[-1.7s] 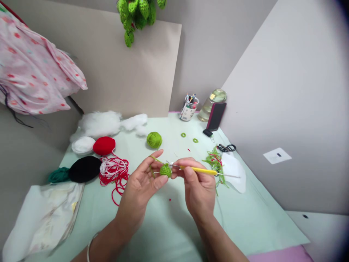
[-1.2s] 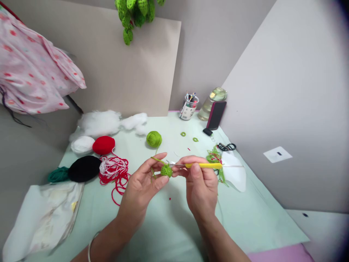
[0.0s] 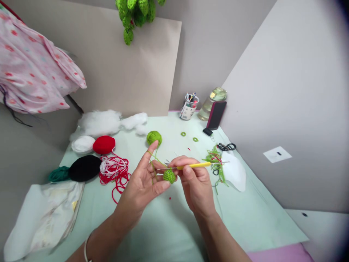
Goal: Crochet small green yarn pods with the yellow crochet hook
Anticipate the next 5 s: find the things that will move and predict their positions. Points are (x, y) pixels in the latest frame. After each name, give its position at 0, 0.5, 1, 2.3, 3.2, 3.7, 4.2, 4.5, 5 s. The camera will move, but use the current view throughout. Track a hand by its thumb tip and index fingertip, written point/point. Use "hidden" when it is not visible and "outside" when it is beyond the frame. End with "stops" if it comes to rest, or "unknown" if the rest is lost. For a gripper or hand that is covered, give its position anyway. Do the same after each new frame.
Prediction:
yellow crochet hook: (194, 166) (196, 160) (214, 185) (207, 196) (187, 206) (210, 181) (199, 170) (189, 165) (187, 163)
small green crocheted pod: (169, 176) (169, 178) (167, 178) (169, 179) (166, 172) (162, 173) (171, 176) (166, 178) (165, 180)
left hand: (171, 178)/(156, 141) (169, 183)/(158, 144) (170, 178)/(154, 144) (171, 178)/(161, 149) (169, 174)/(165, 153) (160, 167)/(168, 153) (173, 180)/(169, 155) (173, 180)/(163, 155) (175, 183)/(165, 155)
right hand: (184, 166)/(176, 166) (189, 161)/(182, 165) (190, 179)/(182, 174) (183, 180)/(177, 175) (175, 179)/(167, 172) (190, 172)/(183, 168) (183, 168)/(176, 167) (181, 164)/(173, 167) (180, 163)/(173, 166)

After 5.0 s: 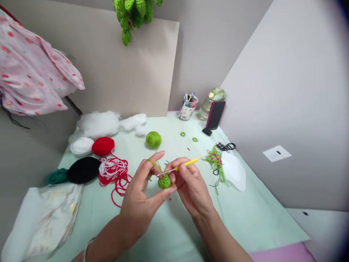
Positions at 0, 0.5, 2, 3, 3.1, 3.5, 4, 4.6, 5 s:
yellow crochet hook: (187, 164) (192, 164) (209, 196) (199, 219) (198, 221) (215, 200) (208, 165) (205, 173) (203, 174)
small green crocheted pod: (164, 181) (171, 181) (163, 184) (171, 183) (170, 180) (165, 181) (167, 186) (168, 182) (168, 192)
left hand: (175, 184)/(164, 155) (171, 181)/(166, 155) (168, 181)/(161, 154) (178, 187)/(168, 156) (175, 181)/(172, 158) (169, 183)/(162, 152) (171, 187)/(171, 159) (170, 181)/(166, 152) (170, 195)/(169, 153)
right hand: (180, 163)/(172, 167) (184, 164)/(176, 166) (183, 190)/(170, 189) unknown

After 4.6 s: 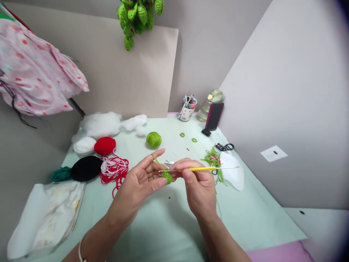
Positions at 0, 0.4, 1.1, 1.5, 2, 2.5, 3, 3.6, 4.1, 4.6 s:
yellow crochet hook: (201, 169) (199, 169) (194, 178) (194, 186) (198, 192) (197, 179) (199, 168) (194, 171) (179, 201) (192, 164)
small green crocheted pod: (166, 178) (166, 186) (161, 180) (157, 170) (160, 173) (162, 179) (156, 178) (165, 173) (163, 180) (159, 180)
left hand: (168, 176)/(165, 150) (168, 189)/(168, 151) (161, 181)/(162, 148) (159, 167)/(159, 146) (163, 170)/(159, 145) (163, 173)/(164, 148) (158, 168)/(165, 150) (170, 175)/(165, 151) (166, 170)/(166, 153) (162, 170)/(164, 153)
right hand: (183, 169)/(176, 168) (182, 173)/(175, 173) (174, 176)/(172, 175) (172, 174)/(165, 171) (172, 177)/(166, 175) (175, 175)/(172, 173) (184, 166)/(179, 167) (177, 167)/(173, 165) (167, 181)/(158, 173) (179, 166)/(172, 167)

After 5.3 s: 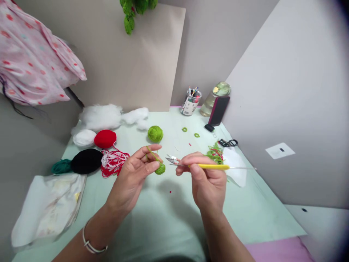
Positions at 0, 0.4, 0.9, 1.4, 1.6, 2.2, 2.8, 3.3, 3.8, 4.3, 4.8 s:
yellow crochet hook: (212, 167) (208, 172) (211, 172) (208, 175) (204, 178) (192, 169) (181, 182) (176, 186) (177, 180) (172, 179) (165, 182)
small green crocheted pod: (160, 169) (165, 168) (168, 169) (167, 168) (168, 168) (164, 181) (160, 195) (159, 194) (159, 190) (158, 193) (155, 197)
left hand: (162, 158)/(160, 148) (168, 163)/(160, 152) (169, 164)/(163, 150) (169, 165)/(162, 151) (169, 164)/(162, 151) (164, 177)/(159, 162) (161, 192)/(143, 156) (162, 194)/(140, 155) (161, 190)/(136, 155) (163, 191)/(142, 158) (165, 192)/(148, 164)
right hand: (192, 161)/(186, 162) (185, 167)/(178, 167) (188, 166)/(181, 165) (183, 168)/(176, 168) (180, 170)/(173, 171) (178, 167)/(172, 170) (167, 182)/(163, 183) (164, 188)/(159, 188) (167, 180)/(162, 181) (165, 178)/(161, 183) (159, 183)/(157, 188)

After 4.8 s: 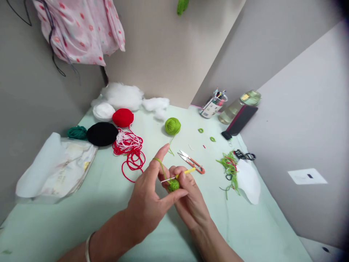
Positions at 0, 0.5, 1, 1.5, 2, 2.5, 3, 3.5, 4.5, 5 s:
yellow crochet hook: (187, 172) (206, 173) (220, 168) (222, 198) (218, 195) (213, 175) (209, 174) (201, 201) (220, 187) (218, 190)
small green crocheted pod: (173, 185) (177, 180) (178, 184) (174, 180) (171, 179) (171, 175) (171, 174) (170, 174) (167, 178) (163, 179)
left hand: (183, 183)/(170, 149) (181, 182)/(162, 144) (185, 186)/(167, 146) (180, 181)/(162, 143) (177, 179)/(166, 157) (179, 175)/(161, 147) (178, 174)/(160, 145) (180, 176)/(159, 143) (176, 179)/(169, 146) (171, 180)/(171, 147)
right hand: (182, 171)/(175, 177) (200, 170)/(191, 172) (209, 168)/(198, 176) (198, 186)/(187, 184) (191, 184)/(182, 183) (191, 170)/(183, 173) (189, 170)/(183, 171) (183, 183)/(175, 174) (201, 181)/(192, 177) (196, 184)/(187, 182)

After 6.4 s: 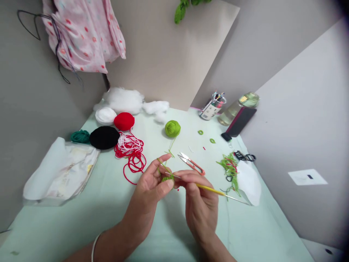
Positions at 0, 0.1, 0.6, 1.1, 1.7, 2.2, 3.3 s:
yellow crochet hook: (208, 188) (208, 189) (209, 177) (208, 172) (209, 184) (202, 211) (216, 189)
small green crocheted pod: (168, 179) (170, 180) (174, 186) (175, 188) (176, 183) (175, 193) (164, 186)
left hand: (174, 177)/(169, 155) (176, 178)/(169, 156) (178, 176)/(170, 152) (180, 179)/(178, 155) (182, 186)/(162, 142) (181, 179)/(175, 155) (174, 174)/(179, 161)
right hand: (189, 183)/(183, 181) (189, 181)/(185, 179) (200, 175)/(192, 174) (201, 171)/(192, 177) (190, 178)/(185, 177) (179, 189)/(175, 181) (194, 181)/(188, 178)

